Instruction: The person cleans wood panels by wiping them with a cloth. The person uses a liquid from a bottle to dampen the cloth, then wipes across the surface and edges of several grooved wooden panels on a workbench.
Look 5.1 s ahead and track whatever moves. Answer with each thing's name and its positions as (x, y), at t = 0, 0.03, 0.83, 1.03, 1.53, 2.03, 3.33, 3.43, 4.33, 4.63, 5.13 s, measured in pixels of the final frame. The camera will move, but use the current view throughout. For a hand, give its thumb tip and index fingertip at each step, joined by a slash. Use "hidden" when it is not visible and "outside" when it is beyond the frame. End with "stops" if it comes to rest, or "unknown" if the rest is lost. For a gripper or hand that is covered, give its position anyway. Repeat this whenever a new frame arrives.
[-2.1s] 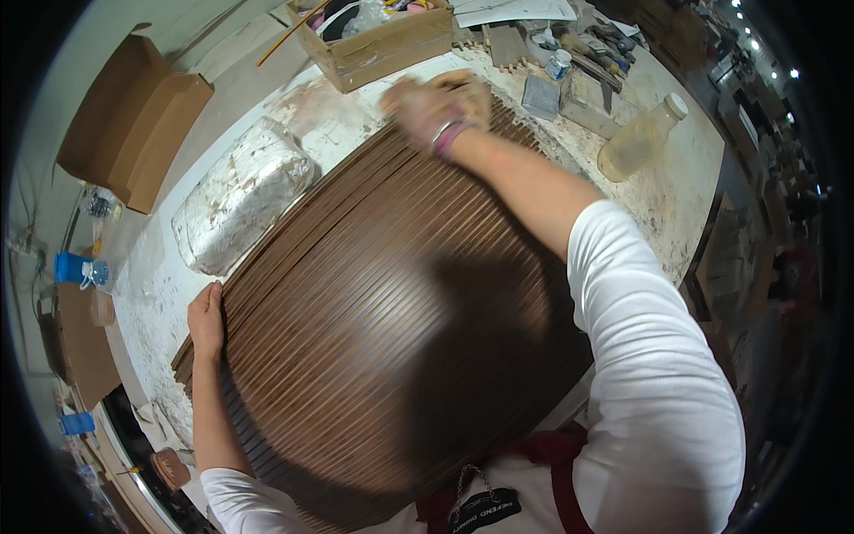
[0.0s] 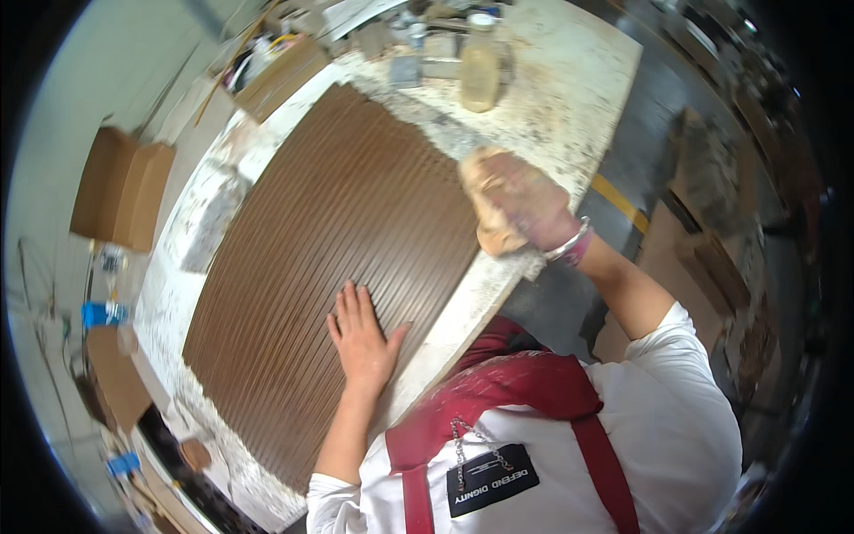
brown slatted wooden panel: (327, 274) (327, 274) (327, 274) (327, 274) (327, 274) (327, 274) (343, 299) (350, 301) (303, 316) (315, 309) (339, 295)
stained tan cloth: (491, 203) (461, 212) (412, 113) (483, 128) (411, 150) (470, 137) (493, 122) stops
left hand: (394, 324)/(352, 290) (399, 331)/(354, 298) (375, 318)/(347, 288) (332, 276)/(309, 253) (314, 226)/(290, 210) (335, 229)/(304, 206) (395, 403)/(343, 380) (397, 406)/(346, 383) (399, 432)/(398, 428) (392, 407)/(399, 392) (372, 435)/(378, 428)
right hand: (484, 218)/(472, 224) (473, 216)/(458, 223) (435, 126)/(431, 120) (493, 117)/(486, 107) (388, 163)/(398, 165) (445, 115)/(450, 116) (489, 238)/(453, 214) (490, 236)/(454, 215) (387, 229)/(343, 202) (258, 193)/(260, 177) (267, 215)/(276, 200)

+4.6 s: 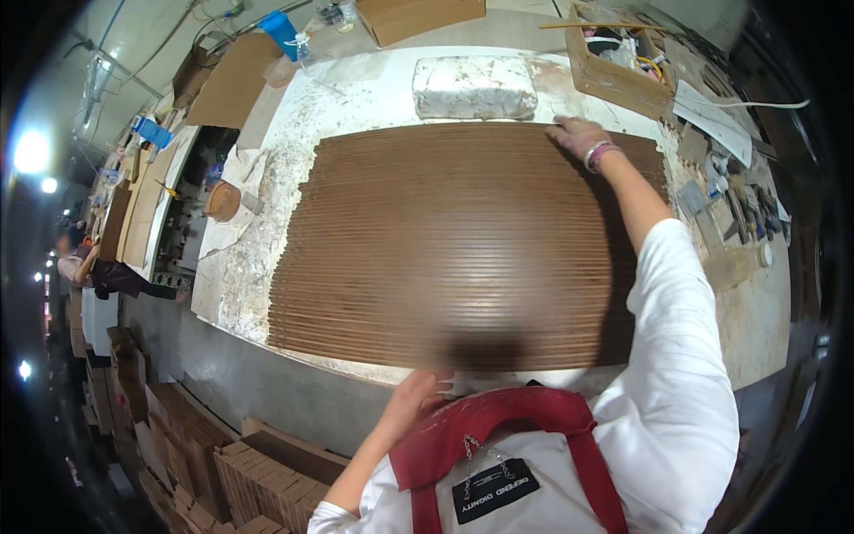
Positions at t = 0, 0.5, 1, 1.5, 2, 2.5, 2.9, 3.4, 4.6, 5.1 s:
brown slatted wooden panel: (467, 240) (494, 258) (475, 295) (502, 331) (525, 339) (526, 362) (460, 305) (450, 275) (479, 271) (491, 236)
left hand: (431, 377)/(443, 371) (387, 370)/(392, 368) (363, 388)/(360, 381) (381, 339)/(367, 338) (451, 257)/(438, 259) (430, 307)/(437, 291) (363, 225)/(345, 212) (354, 211)/(326, 199) (495, 169)/(474, 157) (486, 122)/(487, 103)
right hand: (551, 130)/(560, 122) (540, 152)/(554, 152) (567, 224)/(587, 226) (627, 338)/(640, 344) (640, 378)/(660, 376) (604, 445)/(632, 443) (433, 476)/(466, 455) (399, 442)/(393, 442) (528, 401)/(519, 403) (528, 356)/(514, 357)

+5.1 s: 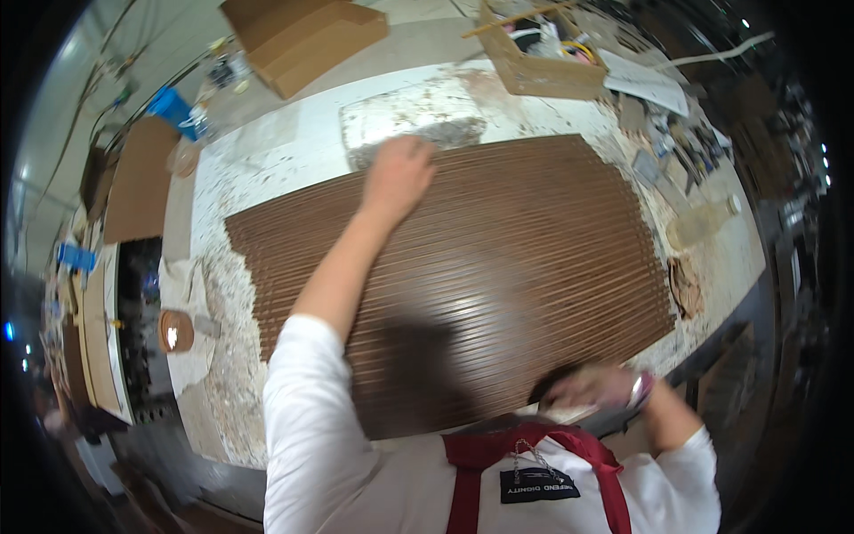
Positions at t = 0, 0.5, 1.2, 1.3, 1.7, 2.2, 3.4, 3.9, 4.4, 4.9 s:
brown slatted wooden panel: (460, 280) (460, 280) (432, 283) (431, 284) (436, 280) (441, 285) (478, 252) stops
white wrapped block: (411, 120) (410, 116) (413, 102) stops
left hand: (425, 166)/(420, 144) (378, 136)/(368, 102) (220, 218)/(224, 214) (218, 221)/(222, 214) (237, 213)/(232, 202) (292, 193)/(278, 175) (692, 451)/(686, 437) (674, 465)/(666, 453) (700, 432)/(681, 420) (705, 402)/(681, 387)
right hand: (555, 393)/(540, 396) (507, 156)/(516, 135) (624, 149)/(615, 142) (618, 148)/(605, 142) (596, 145)/(597, 132) (546, 138)/(551, 116) (406, 248)/(403, 212) (402, 251)/(401, 214) (395, 253)/(393, 218) (406, 253)/(405, 220)

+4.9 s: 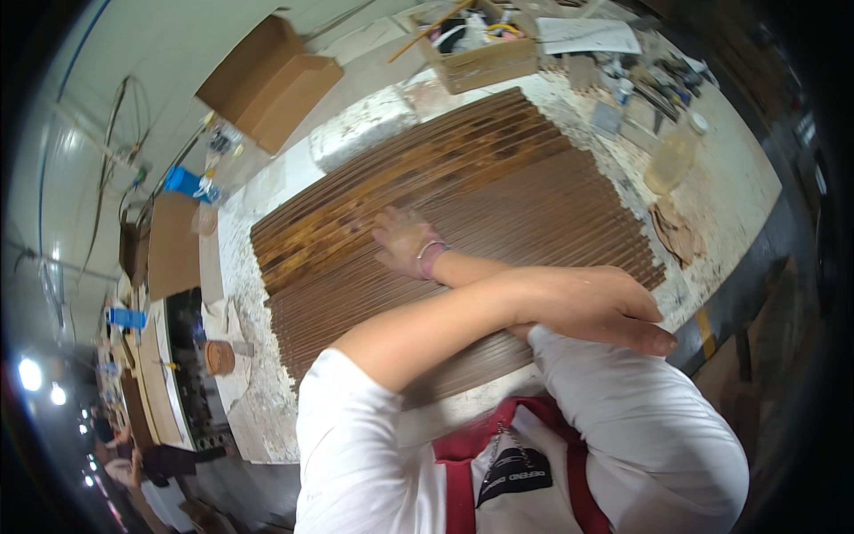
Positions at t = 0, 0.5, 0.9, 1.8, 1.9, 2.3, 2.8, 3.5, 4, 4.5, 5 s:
brown slatted wooden panel: (447, 240) (447, 240) (447, 240) (447, 240) (447, 240) (447, 240) (447, 240) (462, 264) (463, 268) (451, 294) (467, 306)
left hand: (652, 352)/(624, 336) (674, 327)/(650, 335) (679, 325)/(658, 325) (662, 350)/(650, 341) (660, 353)/(640, 344) (657, 343)/(630, 343) (393, 131)/(400, 139) (352, 188)/(344, 195) (356, 191)/(349, 197) (397, 331)/(368, 293) (431, 419)/(414, 372)
right hand: (381, 256)/(379, 230) (387, 253)/(386, 228) (387, 250)/(386, 226) (391, 251)/(389, 225) (390, 252)/(389, 226) (384, 257)/(382, 229) (403, 259)/(392, 227) (560, 329)/(559, 288) (550, 351)/(529, 321) (550, 359)/(541, 321) (580, 334)/(564, 349)

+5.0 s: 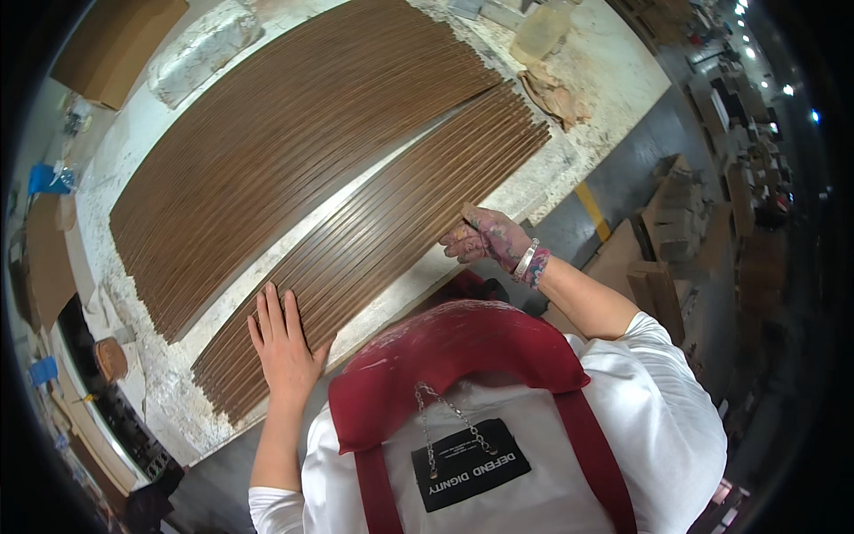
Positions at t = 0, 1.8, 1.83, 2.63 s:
brown slatted wooden panel: (327, 200) (278, 183) stops
left hand: (325, 343)/(286, 290) (196, 376)/(193, 370) (198, 374)/(194, 369) (193, 363)/(203, 364)
right hand: (463, 203)/(449, 224) (538, 106)/(532, 88) (535, 107)/(531, 89) (524, 85)/(515, 94)

